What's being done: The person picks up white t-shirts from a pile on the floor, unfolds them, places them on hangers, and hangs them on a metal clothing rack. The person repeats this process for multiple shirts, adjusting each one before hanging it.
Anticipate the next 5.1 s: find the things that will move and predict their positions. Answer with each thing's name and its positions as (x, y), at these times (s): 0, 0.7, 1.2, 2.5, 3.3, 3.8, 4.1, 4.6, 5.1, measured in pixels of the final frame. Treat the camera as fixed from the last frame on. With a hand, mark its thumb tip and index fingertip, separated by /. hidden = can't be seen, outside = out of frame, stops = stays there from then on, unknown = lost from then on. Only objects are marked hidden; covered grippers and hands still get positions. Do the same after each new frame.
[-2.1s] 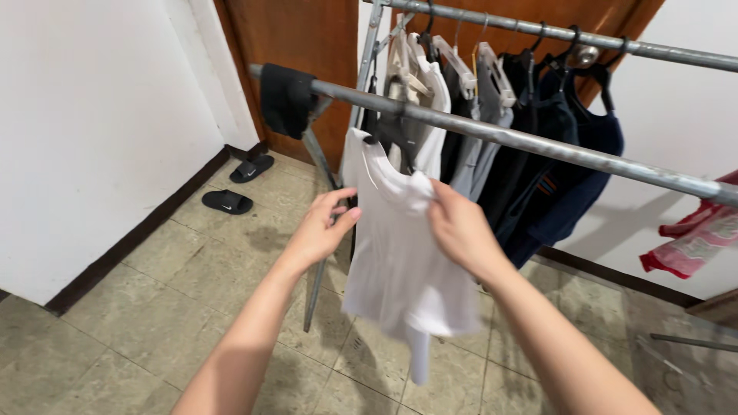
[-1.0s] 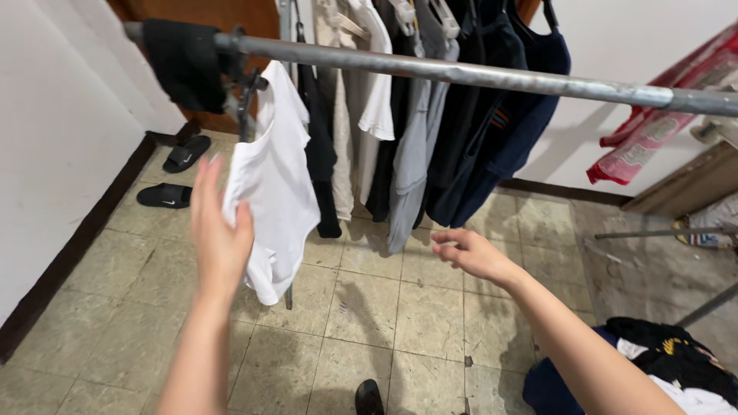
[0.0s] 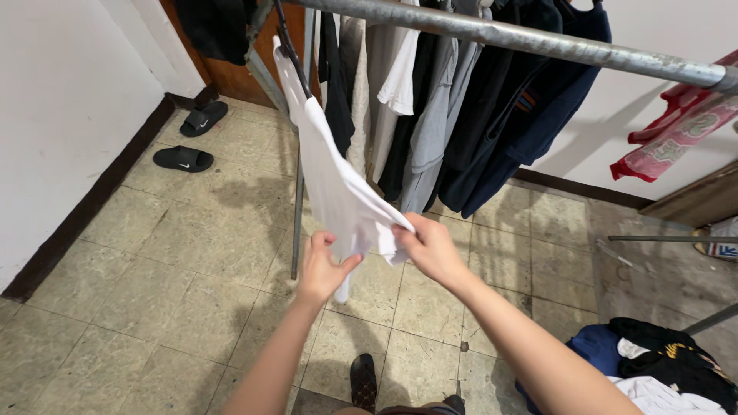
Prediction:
white t-shirt on black hanger: (340, 190) (348, 254) stops
white t-shirt with blue and orange print: (669, 399) (669, 399) (669, 399) (669, 399) outside outside outside outside outside
left hand: (362, 256)/(337, 239) (393, 326)/(382, 315) (495, 337)/(482, 307) (591, 387)/(571, 368) (634, 399)/(617, 370) outside outside/(723, 409) outside outside
right hand: (399, 229)/(391, 225) (451, 294)/(454, 280) (608, 396)/(606, 386) outside/(606, 413) outside/(713, 410) outside outside outside/(660, 412) outside

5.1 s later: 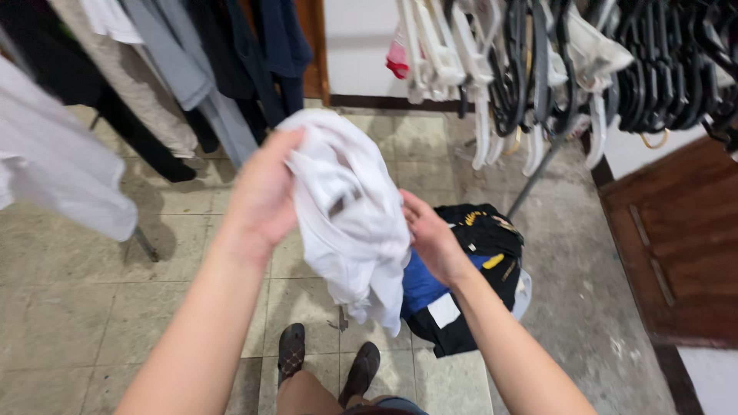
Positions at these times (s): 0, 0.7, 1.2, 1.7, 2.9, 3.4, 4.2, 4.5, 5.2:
white t-shirt with blue and orange print: (352, 219) (308, 236) (290, 254) (259, 262) (332, 246) (463, 213) (452, 268) (484, 283) (508, 268)
left hand: (301, 137)/(329, 135) (275, 215)/(264, 194) (210, 217)/(236, 206) (198, 204)/(219, 197) (327, 216)/(346, 210) (440, 250)/(426, 197) (488, 256)/(486, 243) (507, 244)/(509, 217) (546, 226)/(544, 222)
right hand: (416, 223)/(400, 193) (323, 190)/(314, 174) (292, 207)/(298, 199) (232, 258)/(248, 231) (341, 228)/(336, 217) (616, 150)/(588, 142) (532, 272)/(574, 208) (517, 251)/(517, 239) (619, 248)/(632, 190)

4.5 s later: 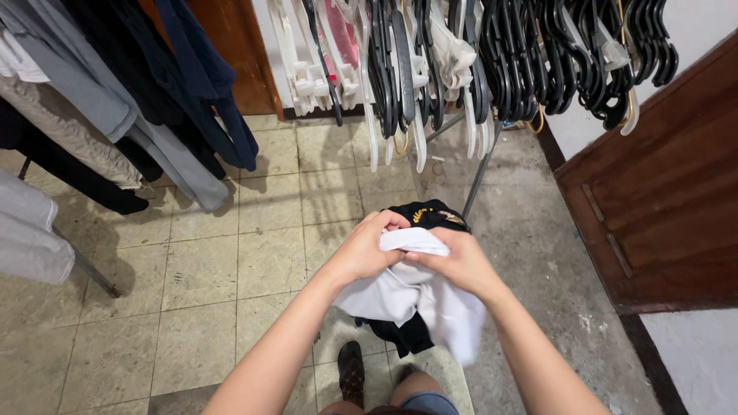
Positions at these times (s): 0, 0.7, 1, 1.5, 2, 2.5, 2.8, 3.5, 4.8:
white t-shirt with blue and orange print: (413, 288) (461, 270) (502, 283) (521, 287) (509, 282) (453, 297) (388, 299) (253, 274) (127, 217)
left hand: (403, 253)/(404, 225) (447, 229)/(449, 225) (502, 234)/(493, 228) (472, 244)/(470, 220) (478, 212)/(473, 199) (431, 280)/(410, 239) (350, 247)/(357, 235) (219, 240)/(221, 215) (116, 202)/(137, 192)
right hand: (409, 259)/(413, 246) (502, 245)/(510, 188) (505, 250)/(496, 228) (528, 243)/(512, 234) (529, 257)/(513, 198) (454, 249)/(425, 226) (378, 265)/(363, 218) (257, 237)/(249, 210) (128, 184)/(122, 160)

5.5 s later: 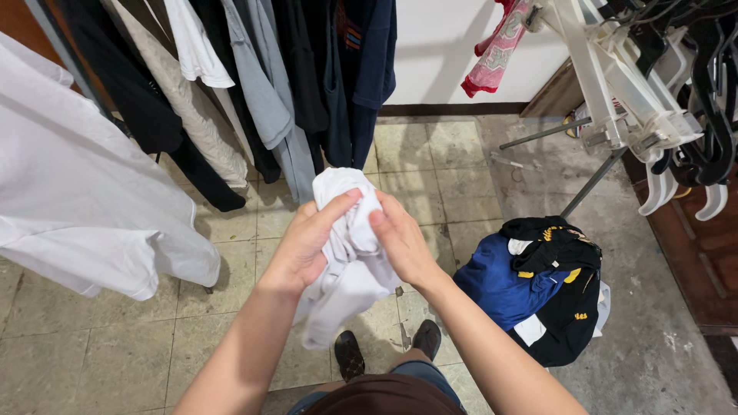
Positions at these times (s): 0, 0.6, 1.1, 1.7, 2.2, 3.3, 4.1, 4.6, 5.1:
white t-shirt with blue and orange print: (346, 254) (381, 250) (416, 250) (412, 246) (434, 211) (400, 225) (431, 229) (438, 231) (395, 261)
left hand: (349, 192)/(363, 191) (379, 183)/(392, 178) (410, 182)/(427, 185) (414, 193)/(409, 189) (408, 220)/(406, 214) (359, 173)/(384, 159) (427, 221)/(406, 193) (427, 239)/(423, 230) (362, 208)/(377, 198)
right hand: (374, 213)/(368, 190) (406, 216)/(401, 194) (466, 177)/(450, 186) (439, 173)/(436, 188) (472, 110)/(448, 108) (446, 221)/(448, 197) (469, 167)/(460, 180) (473, 173)/(462, 183) (422, 231)/(422, 229)

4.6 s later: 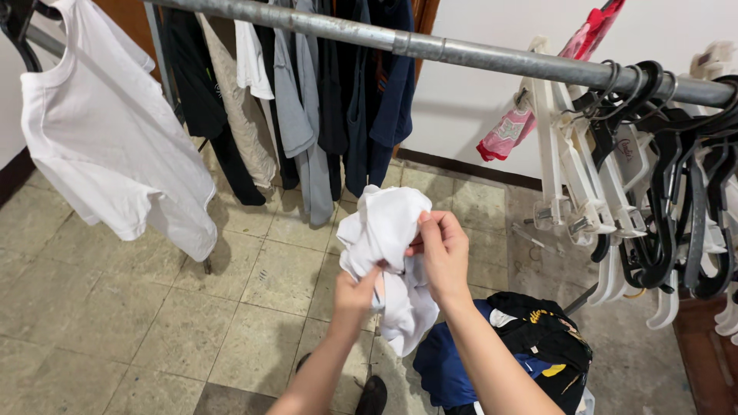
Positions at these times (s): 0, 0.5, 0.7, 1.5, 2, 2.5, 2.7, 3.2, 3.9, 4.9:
white t-shirt with blue and orange print: (390, 259) (349, 277) (319, 257) (259, 255) (283, 253) (284, 257) (280, 255) (261, 232) (258, 243) (292, 255)
left hand: (380, 265)/(383, 258) (326, 218)/(345, 215) (278, 199)/(307, 198) (259, 237)/(272, 224) (257, 246)/(271, 244) (294, 239)/(296, 233) (295, 205)/(307, 217) (210, 164)/(243, 165) (241, 192)/(248, 187) (289, 247)/(290, 240)
right hand: (427, 214)/(419, 221) (386, 261)/(390, 260) (375, 255)/(376, 259) (306, 221)/(298, 227) (345, 211)/(332, 219) (292, 197)/(286, 212) (271, 226)/(295, 199) (307, 274)/(322, 259) (297, 213)/(289, 221) (348, 195)/(334, 194)

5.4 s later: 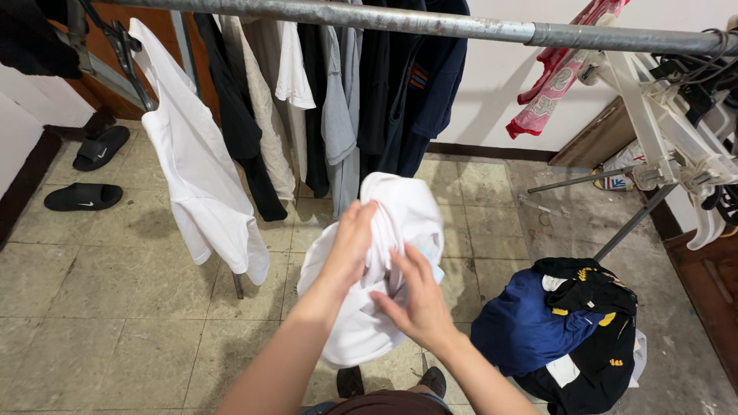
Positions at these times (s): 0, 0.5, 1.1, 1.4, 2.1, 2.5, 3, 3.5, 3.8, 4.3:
white t-shirt with blue and orange print: (378, 265) (365, 250) (394, 278) (404, 278) (419, 280) (406, 239) (412, 267) (464, 275) (460, 285) (432, 293)
left hand: (372, 201)/(379, 207) (357, 192)/(371, 193) (398, 260)/(380, 233) (390, 257)/(388, 239) (462, 211)/(467, 196) (382, 147)/(385, 127) (336, 214)/(329, 195) (490, 272)/(459, 256) (474, 262)/(459, 255) (474, 258)/(467, 261)
right hand: (385, 293)/(398, 257) (389, 267)/(395, 252) (429, 206)/(408, 209) (442, 206)/(419, 207) (460, 220)/(474, 182) (484, 234)/(489, 220) (491, 221)/(475, 222) (497, 221)/(482, 237) (505, 227)/(489, 243) (469, 241)/(462, 257)

